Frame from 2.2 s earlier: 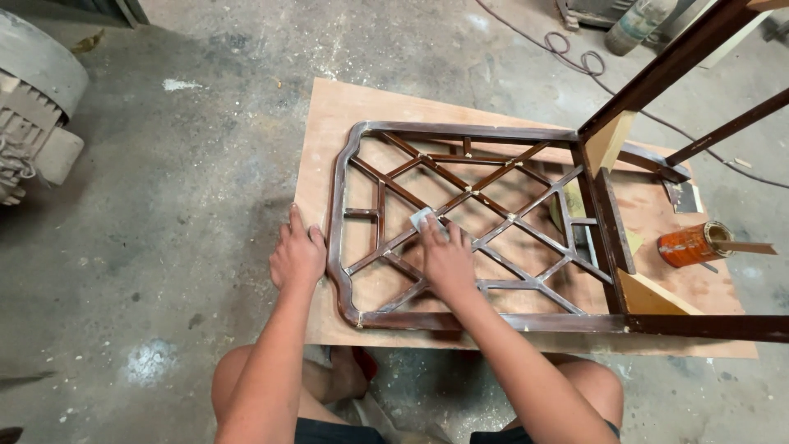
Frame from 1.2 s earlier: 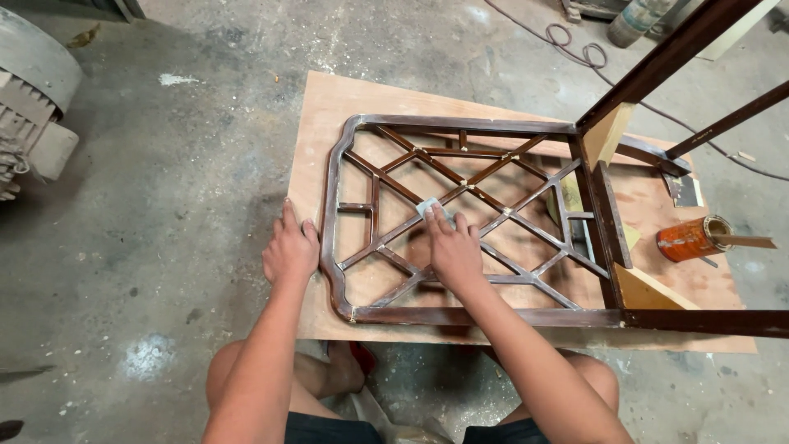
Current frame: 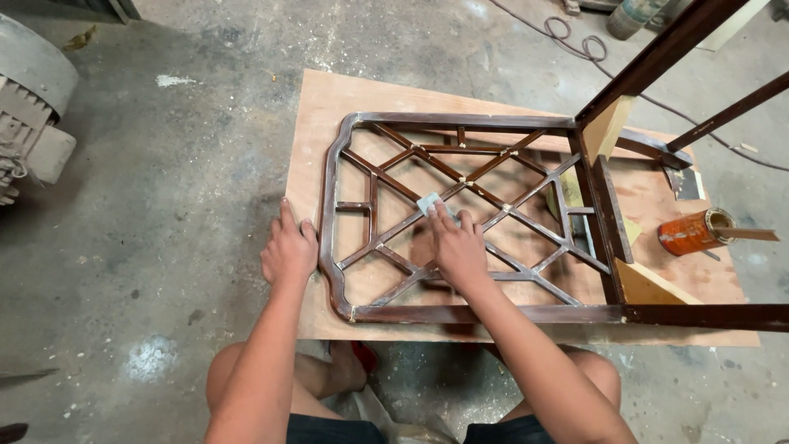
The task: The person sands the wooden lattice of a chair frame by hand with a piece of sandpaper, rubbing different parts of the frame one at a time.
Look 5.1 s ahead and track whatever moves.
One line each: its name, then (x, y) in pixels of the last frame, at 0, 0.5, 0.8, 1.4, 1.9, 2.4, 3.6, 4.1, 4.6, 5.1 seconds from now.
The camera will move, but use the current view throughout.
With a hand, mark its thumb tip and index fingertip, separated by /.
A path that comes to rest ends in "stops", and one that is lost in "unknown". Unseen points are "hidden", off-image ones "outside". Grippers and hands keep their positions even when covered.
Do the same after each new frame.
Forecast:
right hand: (439, 234)/(432, 211) (430, 234)/(423, 211) (432, 235)/(422, 212) (432, 230)/(430, 207) (427, 234)/(422, 210) (431, 232)/(423, 208) (425, 236)/(419, 212) (429, 240)/(421, 215) (425, 242)/(418, 219) (433, 233)/(428, 210)

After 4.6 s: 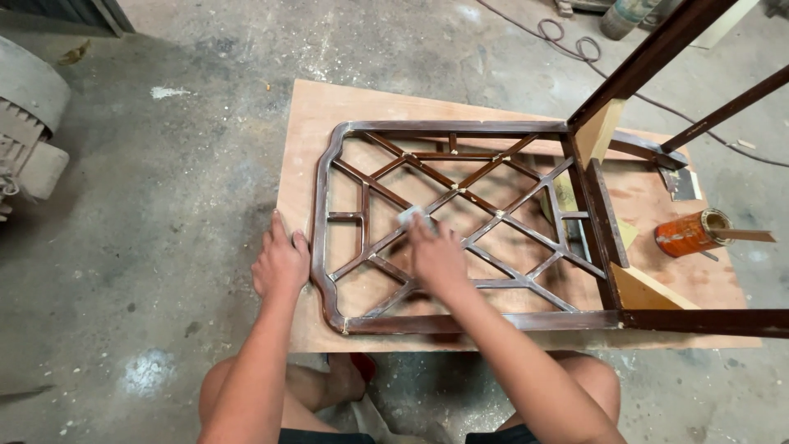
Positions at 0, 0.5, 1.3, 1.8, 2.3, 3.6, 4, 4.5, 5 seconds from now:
pale blue-gray sandpaper piece: (412, 218) (424, 207) (387, 239) (405, 222) (408, 225) (410, 221) (415, 219) (422, 216) (429, 212)
right hand: (418, 248)/(411, 225) (425, 239)/(421, 215) (403, 267)/(393, 243) (417, 256)/(406, 233) (411, 258)/(395, 235) (418, 250)/(402, 231) (430, 235)/(418, 226) (421, 241)/(407, 236) (429, 236)/(409, 231)

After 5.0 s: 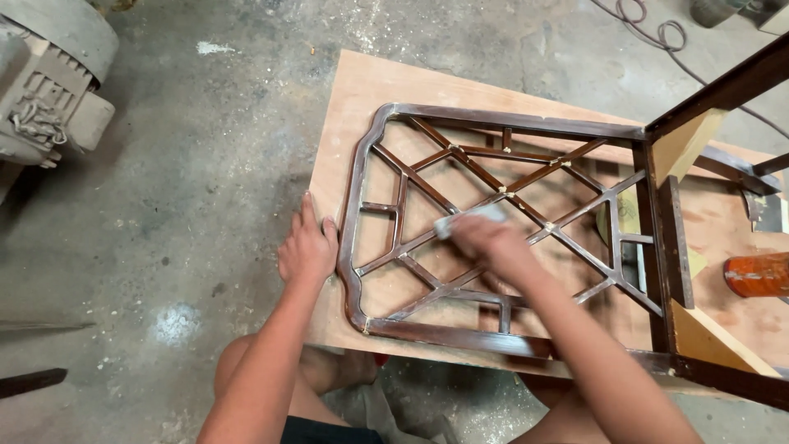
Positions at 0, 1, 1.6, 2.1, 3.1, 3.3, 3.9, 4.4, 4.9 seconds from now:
pale blue-gray sandpaper piece: (469, 220) (420, 245) (458, 234) (496, 326) (496, 222) (503, 218) (522, 206) (536, 194) (517, 194)
left hand: (328, 223)/(306, 199) (327, 223)/(307, 198) (328, 224)/(307, 199) (392, 287)/(386, 259) (510, 256)/(504, 212) (523, 246)/(514, 203) (554, 251)/(528, 185) (582, 244)/(532, 181) (574, 232)/(515, 175)
right hand: (466, 245)/(445, 237) (430, 267)/(409, 256) (451, 255)/(438, 240) (509, 323)/(525, 299) (583, 304)/(618, 280) stops

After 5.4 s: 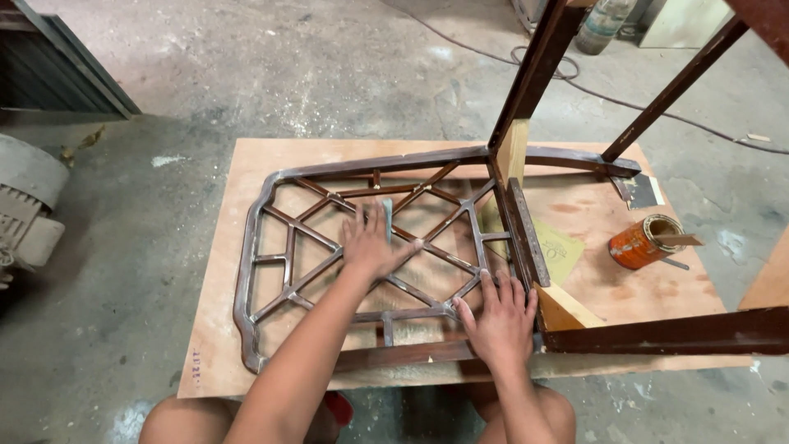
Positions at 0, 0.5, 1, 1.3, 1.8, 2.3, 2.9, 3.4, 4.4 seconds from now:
pale blue-gray sandpaper piece: (383, 220) (380, 227) (385, 215) (388, 212) (379, 231) (358, 205) (384, 223) stops
left hand: (425, 240)/(381, 203) (421, 251)/(381, 208) (422, 248)/(388, 207) (423, 247)/(390, 204) (388, 259)/(383, 220) (353, 216)/(354, 211) (391, 240)/(389, 222) (402, 258)/(382, 212) (408, 260)/(381, 211)

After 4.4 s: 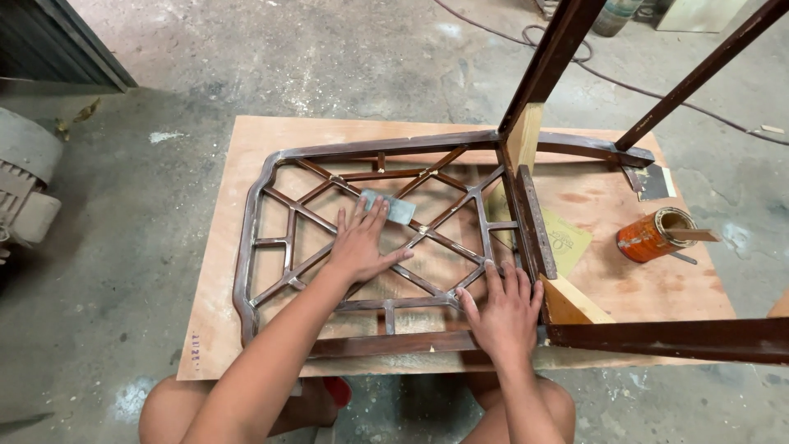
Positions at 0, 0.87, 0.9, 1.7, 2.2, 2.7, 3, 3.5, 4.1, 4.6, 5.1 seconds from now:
pale blue-gray sandpaper piece: (388, 207) (391, 210) (398, 215) (374, 205) (381, 201) (377, 213) (372, 204) (371, 213) (371, 214) (366, 215) (374, 196)
left hand: (412, 252)/(385, 200) (427, 241)/(391, 201) (430, 248)/(395, 204) (419, 249)/(389, 207) (423, 250)/(393, 203) (414, 261)/(390, 210) (409, 247)/(386, 202) (409, 255)/(386, 207) (413, 254)/(385, 209) (404, 254)/(382, 209) (409, 246)/(388, 200)

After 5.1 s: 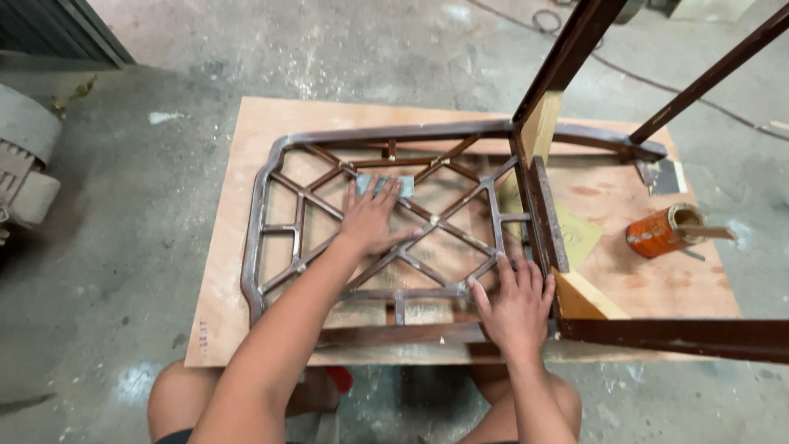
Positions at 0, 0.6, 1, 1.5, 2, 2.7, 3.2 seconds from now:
pale blue-gray sandpaper piece: (386, 186) (393, 195) (403, 198) (419, 222) (395, 210) (403, 213) (377, 200)
left hand: (420, 237)/(399, 190) (427, 248)/(406, 195) (446, 256)/(420, 199) (460, 272)/(427, 216) (458, 261)/(414, 208) (457, 259)/(412, 207) (433, 254)/(403, 200)

